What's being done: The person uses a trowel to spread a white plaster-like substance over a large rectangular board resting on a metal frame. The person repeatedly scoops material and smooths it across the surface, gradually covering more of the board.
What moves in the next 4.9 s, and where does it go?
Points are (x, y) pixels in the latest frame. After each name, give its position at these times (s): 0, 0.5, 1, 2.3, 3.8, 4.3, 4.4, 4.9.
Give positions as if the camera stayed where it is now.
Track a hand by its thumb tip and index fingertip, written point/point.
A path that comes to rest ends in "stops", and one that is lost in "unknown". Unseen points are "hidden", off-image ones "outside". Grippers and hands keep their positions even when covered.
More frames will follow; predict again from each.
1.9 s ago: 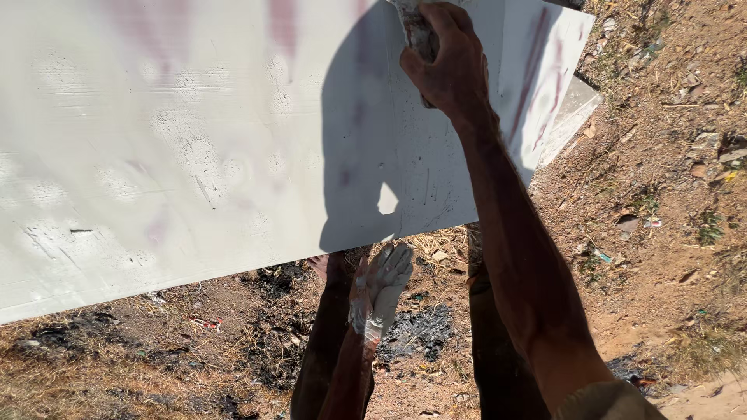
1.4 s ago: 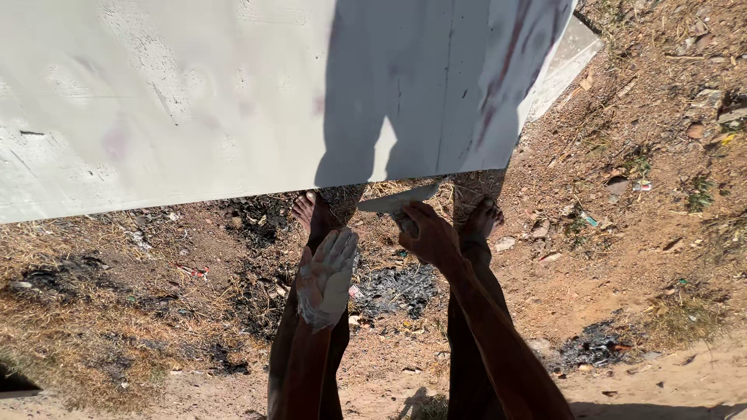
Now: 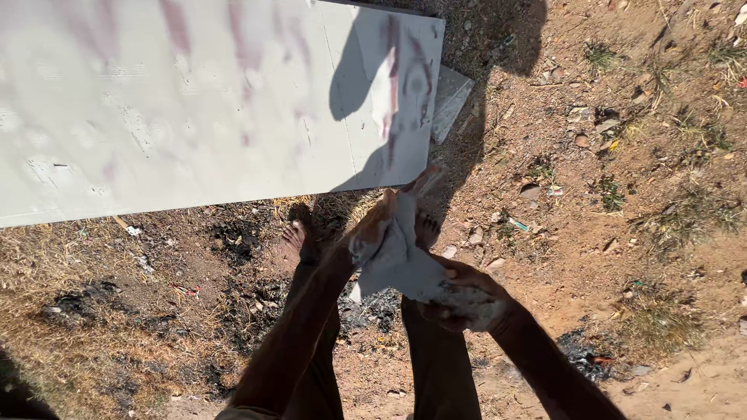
wide plaster trowel: (414, 271) (410, 106) (391, 6) (399, 175) outside outside outside (377, 155)
left hand: (358, 191)/(403, 183) (311, 228)/(344, 213) (318, 228)/(345, 214) (341, 226)/(348, 209) (311, 202)/(344, 183) (312, 201)/(339, 179) (309, 202)/(332, 177) (277, 207)/(307, 194)
right hand: (451, 271)/(414, 266) (413, 131)/(412, 100) (390, 36)/outside (381, 200)/(405, 177) (356, 30)/outside (357, 23)/outside (359, 21)/outside (375, 192)/(385, 160)

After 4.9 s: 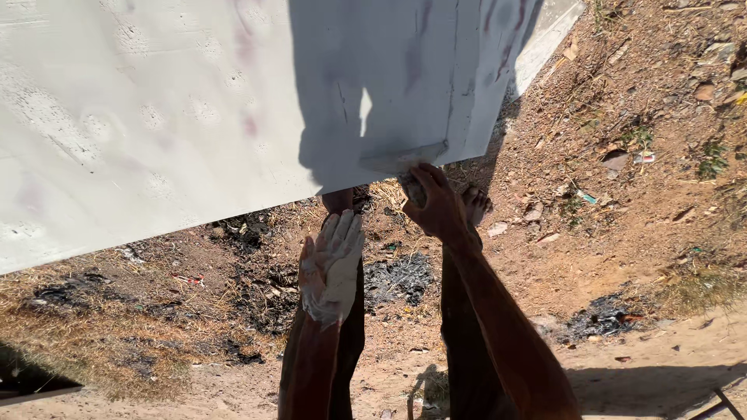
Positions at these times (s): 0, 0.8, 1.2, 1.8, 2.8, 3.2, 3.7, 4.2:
wide plaster trowel: (407, 167) (430, 281) (473, 249) (485, 199) (459, 17) (463, 89) (438, 197) (388, 297)
left hand: (310, 242)/(338, 219) (388, 217)/(429, 199) (367, 228)/(417, 203) (365, 248)/(393, 226) (378, 269)/(396, 240) (377, 260)/(399, 234) (368, 242)/(386, 222) (345, 248)/(377, 236)
right hand: (409, 208)/(417, 171) (447, 337)/(453, 288) (478, 291)/(468, 247) (498, 234)/(474, 200) (450, 34)/outside (456, 132)/(469, 84) (429, 232)/(444, 202) (392, 352)/(396, 303)

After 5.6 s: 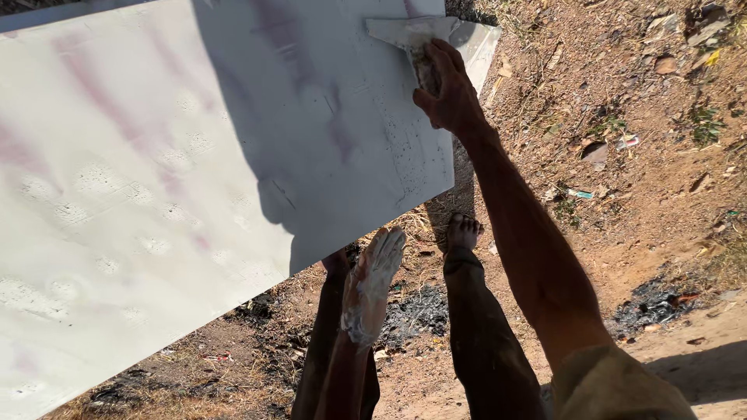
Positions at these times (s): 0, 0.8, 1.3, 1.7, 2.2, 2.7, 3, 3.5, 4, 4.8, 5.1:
wide plaster trowel: (419, 44) (432, 127) (421, 7) (424, 1) (439, 73) (412, 8) (424, 80) (428, 163) (428, 195) (401, 281) (371, 120)
left hand: (362, 257)/(383, 228) (375, 248)/(393, 226) (372, 253)/(393, 226) (371, 255)/(392, 227) unknown
right hand: (421, 101)/(433, 54) (435, 153)/(444, 110) (428, 56)/(440, 3) (426, 48)/outside (440, 115)/(453, 67) (420, 55)/outside (430, 124)/(435, 79) (425, 199)/(438, 165) (430, 229)/(435, 196) (422, 323)/(413, 280) (390, 176)/(382, 121)

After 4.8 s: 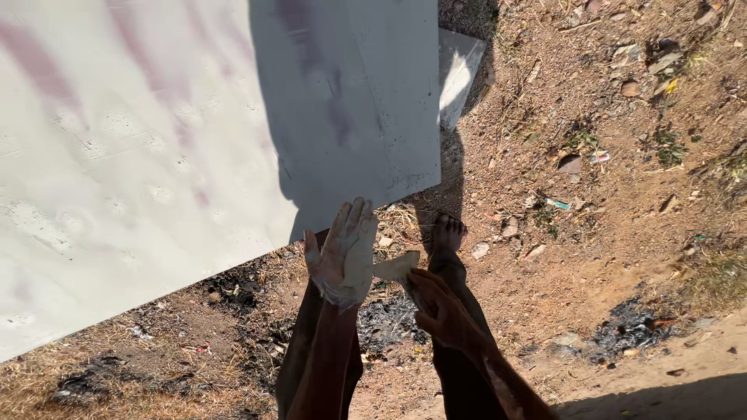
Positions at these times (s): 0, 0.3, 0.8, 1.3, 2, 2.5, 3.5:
wide plaster trowel: (403, 272) (388, 109) (207, 51) (382, 12) (359, 8) (397, 228) (391, 282)
left hand: (314, 237)/(353, 212) (339, 228)/(371, 204) (337, 231)/(365, 210) (339, 228)/(367, 209) (339, 232)/(368, 210) (295, 243)/(323, 219) (288, 249)/(337, 218)
right hand: (420, 314)/(415, 272) (402, 166)/(399, 111) (280, 110)/(236, 47) (394, 67)/(401, 12) (371, 55)/outside (406, 265)/(402, 233) (417, 326)/(401, 283)

